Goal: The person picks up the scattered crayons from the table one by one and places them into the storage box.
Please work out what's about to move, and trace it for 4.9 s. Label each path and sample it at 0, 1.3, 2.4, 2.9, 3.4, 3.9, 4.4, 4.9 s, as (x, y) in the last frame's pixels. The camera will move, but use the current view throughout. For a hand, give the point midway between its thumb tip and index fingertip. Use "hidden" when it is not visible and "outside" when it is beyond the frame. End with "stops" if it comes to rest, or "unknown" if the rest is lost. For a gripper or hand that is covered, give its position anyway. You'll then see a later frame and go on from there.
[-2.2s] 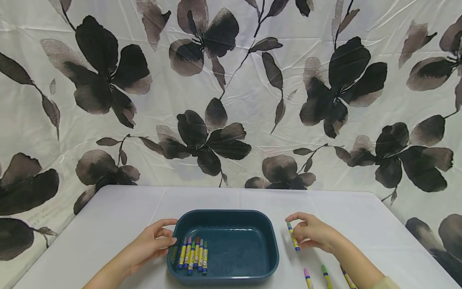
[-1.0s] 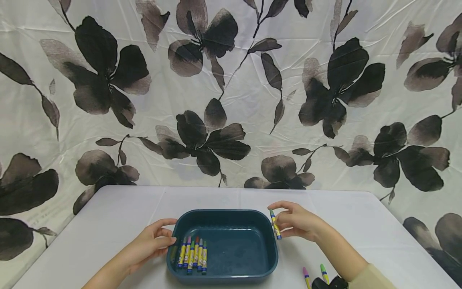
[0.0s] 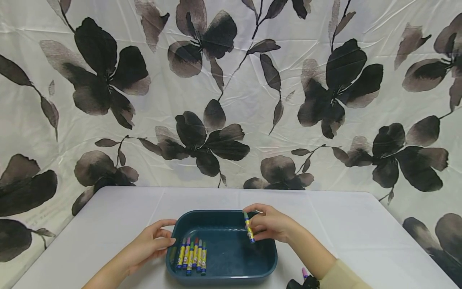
dark green crayon: (249, 228) (208, 256) stops
right hand: (239, 217) (213, 234) (248, 210) (263, 208) (278, 208) (292, 212) (308, 220) (327, 230)

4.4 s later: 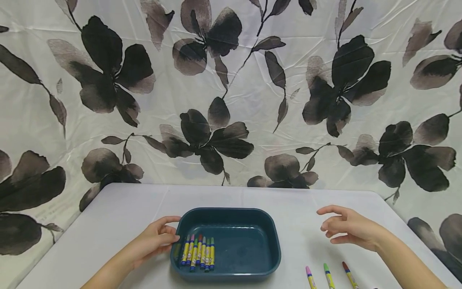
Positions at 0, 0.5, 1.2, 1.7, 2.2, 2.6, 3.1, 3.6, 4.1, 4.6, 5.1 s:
reddish-brown crayon: (350, 276) (350, 276) (350, 276) (350, 276) (349, 274) (350, 275) (345, 270) (340, 265) (328, 252) (305, 236) (287, 227)
right hand: (312, 218) (331, 229) (340, 256) unknown

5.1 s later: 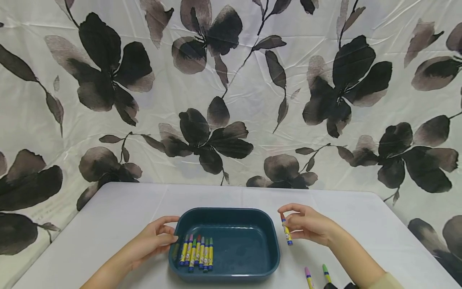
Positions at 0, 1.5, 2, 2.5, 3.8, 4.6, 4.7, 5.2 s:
reddish-brown crayon: (287, 229) (241, 235) (230, 242) (215, 254) stops
right hand: (274, 216) (230, 222) (220, 229) (215, 235) (270, 218) (298, 232) (301, 235) (312, 250)

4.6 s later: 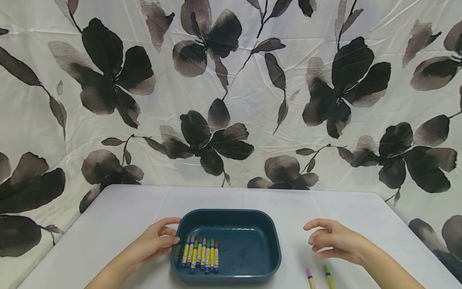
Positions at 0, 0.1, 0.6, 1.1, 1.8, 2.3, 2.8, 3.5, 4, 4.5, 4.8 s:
light green crayon: (329, 278) (329, 278) (329, 278) (329, 278) (327, 277) (323, 273) (317, 264) (311, 246) (299, 235) (283, 228) (273, 228)
right hand: (299, 233) (302, 236) (313, 251) (320, 269) (315, 271) (311, 264) (304, 253) (298, 234) (287, 224) (273, 218) (262, 219)

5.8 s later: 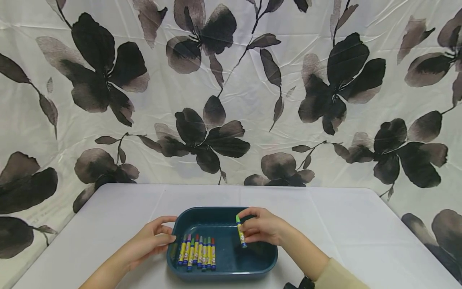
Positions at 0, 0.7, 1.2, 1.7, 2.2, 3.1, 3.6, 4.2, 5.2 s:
light green crayon: (241, 231) (228, 243) (217, 254) stops
right hand: (231, 222) (219, 233) (226, 224) (244, 215) (262, 221) (281, 233) (297, 257) (295, 268) (293, 265)

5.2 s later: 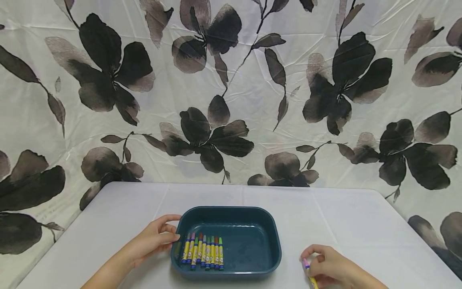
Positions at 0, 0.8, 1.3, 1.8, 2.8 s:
pink crayon: (311, 275) (306, 253) (293, 236) (273, 229) hidden
right hand: (297, 265) (291, 240) (279, 223) (261, 217) unknown

